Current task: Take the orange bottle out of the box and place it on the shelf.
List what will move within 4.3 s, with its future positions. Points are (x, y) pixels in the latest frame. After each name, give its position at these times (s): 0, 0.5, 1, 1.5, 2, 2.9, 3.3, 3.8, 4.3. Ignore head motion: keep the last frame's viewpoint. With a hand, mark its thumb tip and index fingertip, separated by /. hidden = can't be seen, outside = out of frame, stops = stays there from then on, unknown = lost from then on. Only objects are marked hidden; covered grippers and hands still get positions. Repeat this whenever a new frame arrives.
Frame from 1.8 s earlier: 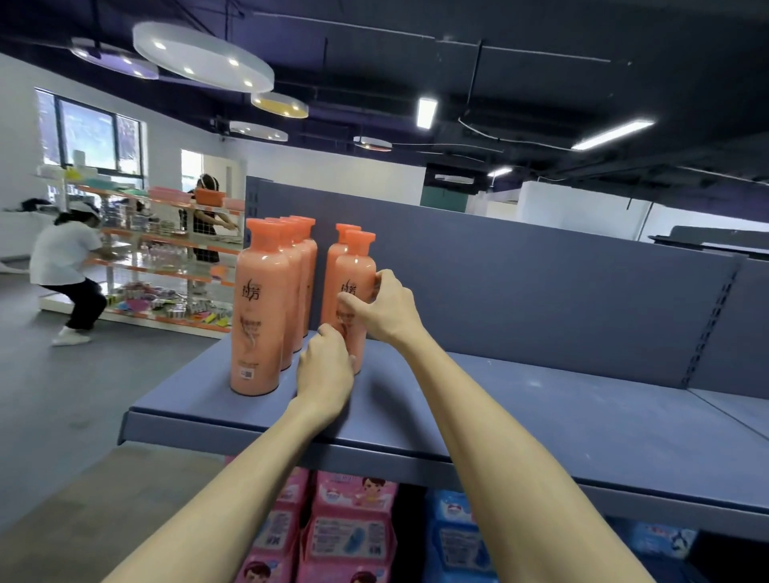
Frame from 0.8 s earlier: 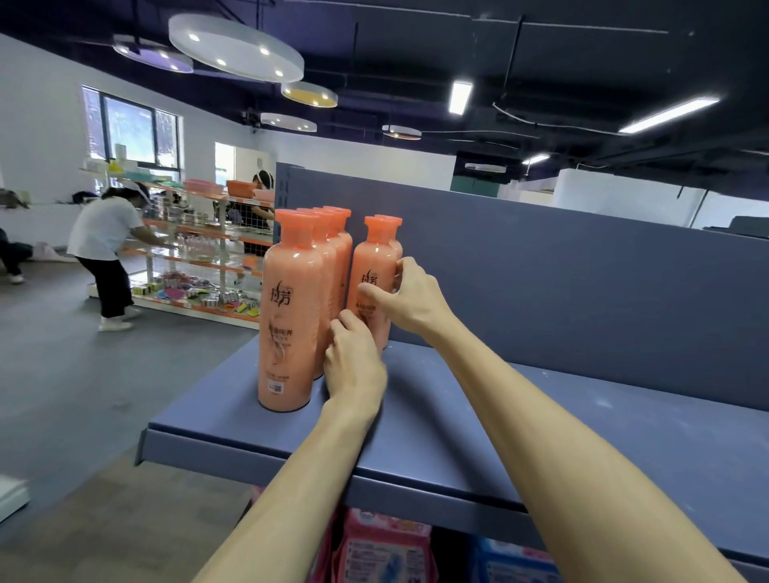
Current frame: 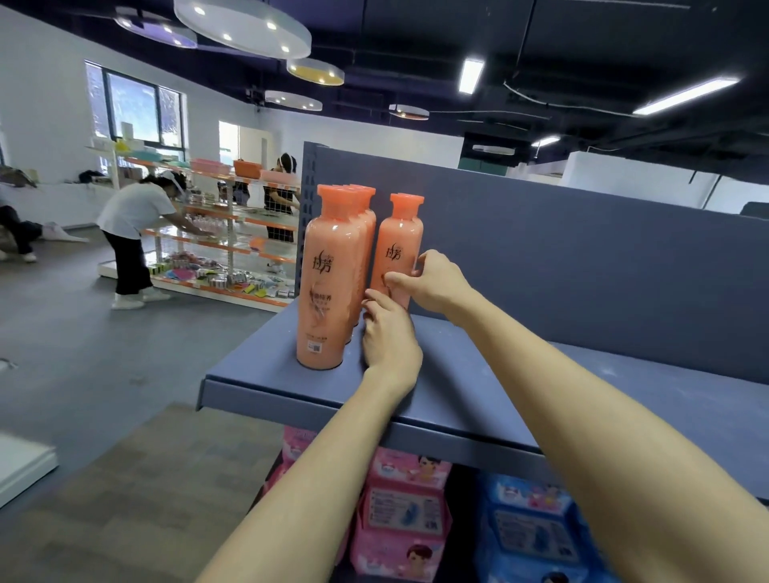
left hand: (395, 331)/(364, 288) (437, 367)/(424, 336) outside outside outside outside outside outside outside/(610, 554)
right hand: (391, 275)/(410, 276) (455, 295)/(474, 279) outside/(679, 560) outside outside outside outside outside (714, 450)/outside

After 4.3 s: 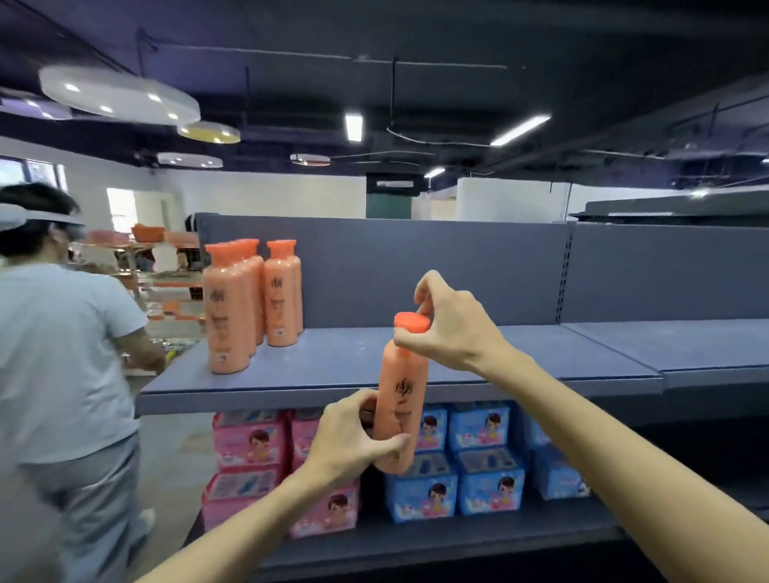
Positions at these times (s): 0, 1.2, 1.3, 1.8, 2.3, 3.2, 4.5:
orange bottle: (401, 394) (281, 311) (280, 311) (274, 299) (275, 295) (275, 285) (275, 300)
left hand: (407, 442)/(395, 411) (288, 346)/(274, 337) (288, 344)/(273, 337) (279, 331)/(259, 324) (275, 336)/(254, 319) (270, 328)/(270, 317) (517, 504)/(500, 496)
right hand: (397, 332)/(421, 306) (267, 286)/(292, 276) (266, 287)/(290, 278) (262, 283)/(283, 275) (260, 281)/(282, 272) (262, 281)/(284, 262) (523, 469)/(531, 462)

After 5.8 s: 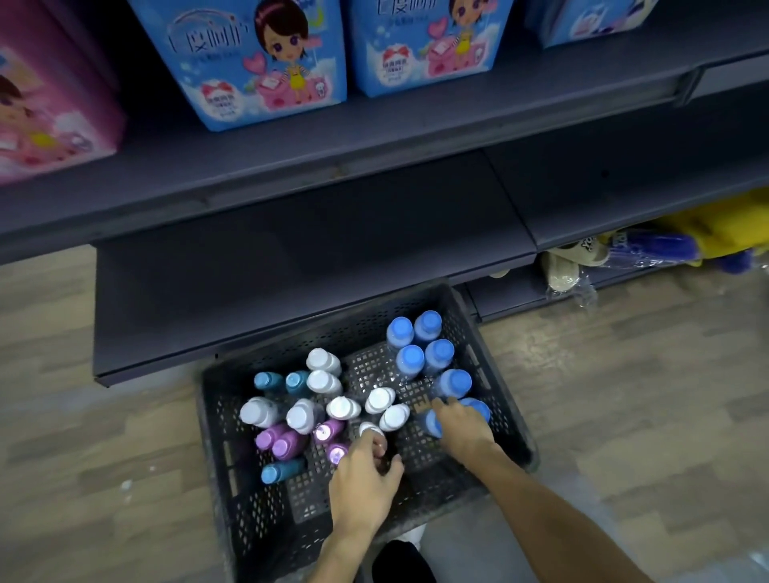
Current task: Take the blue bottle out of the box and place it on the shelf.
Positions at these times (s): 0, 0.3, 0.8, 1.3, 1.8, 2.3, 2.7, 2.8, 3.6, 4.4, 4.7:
left hand: (399, 457)/(385, 453) (405, 439)/(389, 422) (366, 274)/(320, 186) unknown
right hand: (451, 426)/(440, 402) (442, 405)/(441, 378) outside unknown

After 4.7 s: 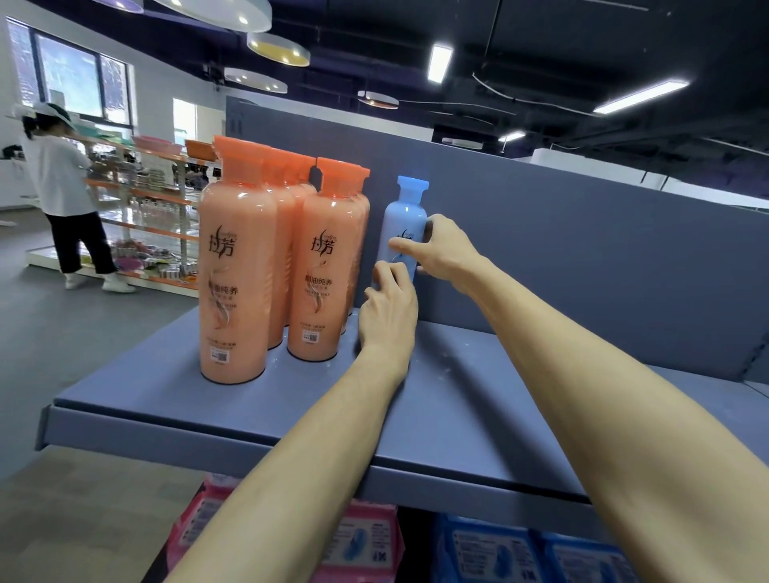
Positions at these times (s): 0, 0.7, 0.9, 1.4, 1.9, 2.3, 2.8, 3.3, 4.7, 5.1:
blue bottle: (402, 234) (395, 249) stops
blue bottle: hidden hidden hidden outside outside outside outside outside (476, 328) (420, 287)
left hand: (388, 322)/(384, 287) (443, 297)/(409, 279) (484, 401)/(447, 388) outside outside outside outside outside (490, 432)/(434, 414) (425, 357)/(387, 342)
right hand: (384, 241)/(411, 242) (461, 247)/(487, 234) (500, 313)/(517, 284) outside outside outside outside outside (465, 367)/(507, 320) (408, 308)/(436, 280)

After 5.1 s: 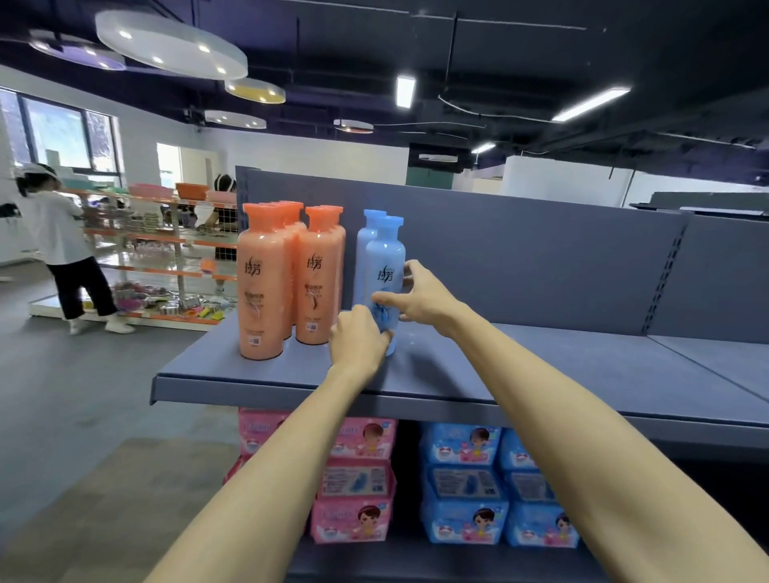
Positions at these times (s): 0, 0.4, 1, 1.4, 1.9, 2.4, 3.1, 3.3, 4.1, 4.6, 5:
blue bottle: (383, 285) (374, 271) (371, 264) (367, 276) stops
blue bottle: outside outside outside outside outside outside outside outside outside outside (525, 480)
left hand: (389, 328)/(363, 323) (377, 310)/(355, 305) (372, 302)/(355, 300) (385, 312)/(370, 300) (502, 366)/(480, 351) outside outside outside outside outside (544, 561)/(517, 507)
right hand: (373, 297)/(392, 278) (365, 285)/(382, 270) (362, 284)/(380, 269) (382, 280)/(407, 262) (508, 341)/(522, 316) (632, 577)/(639, 553) outside outside outside outside (537, 429)/(535, 380)

